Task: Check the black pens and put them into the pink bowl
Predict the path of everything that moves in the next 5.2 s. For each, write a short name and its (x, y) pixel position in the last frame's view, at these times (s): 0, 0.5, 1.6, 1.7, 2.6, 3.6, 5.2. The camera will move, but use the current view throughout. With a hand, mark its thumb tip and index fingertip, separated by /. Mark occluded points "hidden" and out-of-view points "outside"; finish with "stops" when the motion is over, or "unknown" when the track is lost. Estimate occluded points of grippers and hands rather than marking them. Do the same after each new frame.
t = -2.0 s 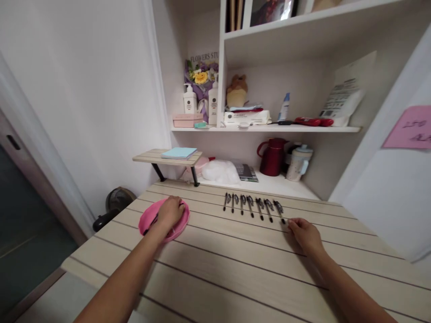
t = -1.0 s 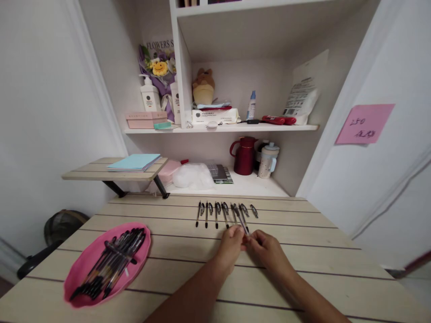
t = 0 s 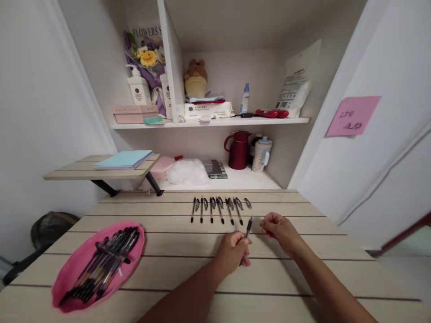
clear and black pen cap: (248, 203) (248, 203) (248, 203) (248, 203) (248, 203) (248, 201) (252, 220)
right hand: (260, 224)/(265, 226) (264, 217)/(260, 214) (259, 222)/(254, 219) (259, 222)/(257, 223) (258, 225)/(258, 225) (247, 203)/(248, 202) (246, 224)/(246, 223)

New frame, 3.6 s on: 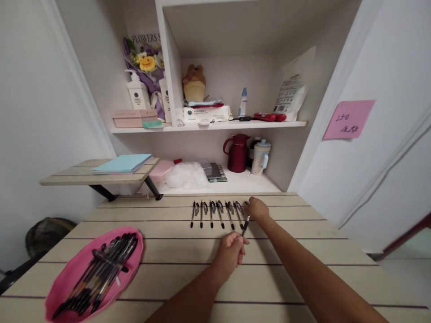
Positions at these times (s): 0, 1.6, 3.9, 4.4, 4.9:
black pen: (242, 235) (243, 238) (97, 259) (96, 256) (97, 262)
clear and black pen cap: (247, 204) (252, 224) (110, 239) (109, 238) hidden
left hand: (243, 238)/(247, 245) (244, 242)/(247, 249) (109, 252)/(98, 252) (107, 257)/(106, 257) (109, 249)/(108, 250)
right hand: (246, 206)/(247, 205) (246, 227)/(246, 227) unknown

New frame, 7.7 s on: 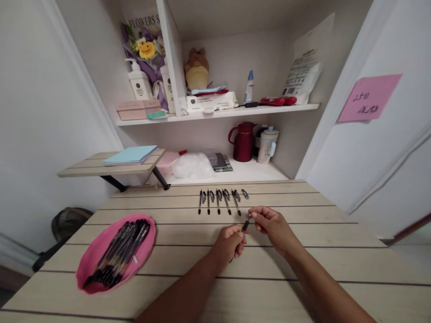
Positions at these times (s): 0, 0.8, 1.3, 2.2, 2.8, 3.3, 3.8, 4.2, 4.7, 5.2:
black pen: (240, 236) (239, 234) (239, 234) (239, 234) (237, 233) (232, 232) (234, 231) (234, 232) (232, 230) (230, 230)
clear and black pen cap: (245, 194) (245, 194) (245, 194) (245, 194) (245, 194) (248, 193) (250, 198) (248, 200) (240, 211) (235, 212)
left hand: (245, 234)/(250, 236) (244, 233)/(248, 235) (245, 235)/(248, 239) (245, 235)/(249, 238) (242, 231)/(246, 228) (236, 223)/(239, 223) (239, 226)/(242, 226) (239, 226)/(242, 225) (239, 227)/(235, 219) (237, 226)/(236, 223)
right hand: (252, 214)/(249, 213) (249, 217)/(244, 218) (248, 221)/(248, 222) (248, 221)/(250, 223) (252, 206)/(250, 212) (246, 197)/(248, 197) (247, 201)/(247, 197) (244, 204)/(244, 202) (237, 218)/(237, 216) (244, 217)/(250, 227)

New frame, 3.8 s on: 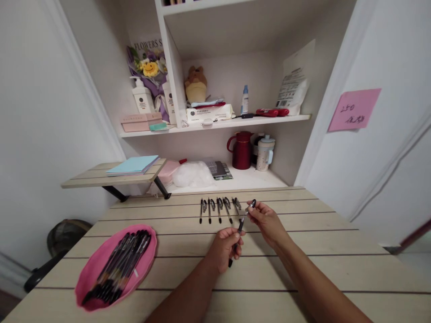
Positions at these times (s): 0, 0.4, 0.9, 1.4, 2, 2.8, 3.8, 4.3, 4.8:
black pen: (236, 240) (237, 241) (235, 240) (233, 241) (141, 230) (127, 262) hidden hidden hidden
black pen: (236, 209) (236, 209) (236, 209) (236, 209) (236, 209) (236, 209) (236, 209) (221, 229) (220, 235)
clear and black pen cap: (251, 206) (250, 208) (242, 220) (237, 222) (153, 216) (141, 250) hidden hidden hidden
left hand: (241, 235)/(244, 235) (241, 235)/(245, 234) (241, 236)/(237, 228) (239, 235)/(238, 232) (150, 225)/(152, 226) (139, 245)/(139, 244) (232, 235)/(236, 233) (219, 225)/(221, 222) (218, 223)/(219, 220)
right hand: (248, 209)/(248, 205) (245, 212)/(245, 211) (239, 226)/(239, 225) (246, 226)/(252, 236) (259, 252)/(265, 259) (262, 248)/(264, 251) (242, 223)/(245, 224) (229, 240)/(230, 245) (238, 209)/(243, 211)

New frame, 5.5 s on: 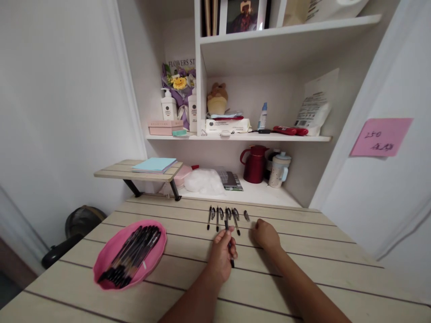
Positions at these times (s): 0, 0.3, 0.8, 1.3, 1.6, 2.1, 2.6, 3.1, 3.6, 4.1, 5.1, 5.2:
black pen: (230, 244) (241, 244) (241, 244) (241, 245) (242, 244) (242, 245) (240, 243) (241, 243) (240, 244) (240, 244) (238, 242) (240, 239)
clear and black pen cap: (246, 215) (246, 215) (246, 215) (246, 215) (246, 215) (246, 215) (246, 215) (246, 215) (246, 215) (246, 215) (250, 213) (255, 210)
left hand: (232, 233)/(233, 230) (244, 243)/(248, 241) (246, 244)/(248, 242) (246, 245)/(249, 242) (246, 244)/(249, 242) (247, 245)/(250, 244) (246, 244)/(248, 240) (246, 244)/(248, 241) (246, 245)/(249, 244) (246, 244)/(249, 245) (239, 238)/(243, 237) (241, 239)/(244, 238)
right hand: (255, 229)/(254, 230) (253, 225)/(251, 224) (250, 223)/(247, 222) (249, 226)/(248, 227) (249, 226)/(248, 227) (246, 229)/(252, 232) (249, 229)/(247, 229) (247, 229)/(246, 230) (246, 229)/(248, 230) (246, 230)/(247, 232) (248, 217)/(249, 220) (250, 214)/(250, 215)

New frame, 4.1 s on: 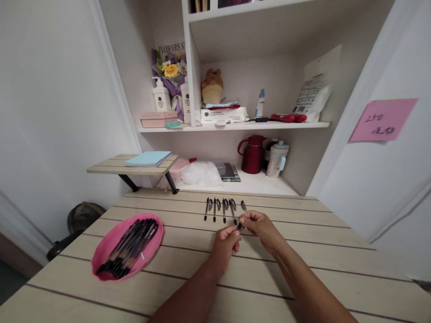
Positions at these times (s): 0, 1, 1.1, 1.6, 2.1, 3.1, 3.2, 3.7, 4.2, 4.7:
black pen: (236, 233) (233, 231) (234, 229) (236, 229) (233, 232) (215, 220) (167, 210) (128, 240) (139, 235) hidden
clear and black pen cap: (243, 205) (245, 203) (250, 200) (244, 203) (238, 214) (227, 211) (180, 201) (138, 227) hidden hidden
left hand: (240, 233)/(244, 234) (233, 227)/(238, 227) (235, 229)/(240, 228) (237, 230)/(241, 229) (237, 233)/(241, 235) (217, 220)/(219, 222) (171, 214)/(174, 211) (137, 238)/(136, 239) (149, 238)/(145, 241) (233, 228)/(230, 229)
right hand: (240, 219)/(242, 222) (244, 207)/(245, 210) (246, 204)/(245, 205) (239, 207)/(241, 205) (234, 220)/(241, 226) (252, 247)/(255, 255) (252, 248)/(252, 255) (251, 249)/(252, 256) (251, 248)/(251, 254) (239, 227)/(241, 231)

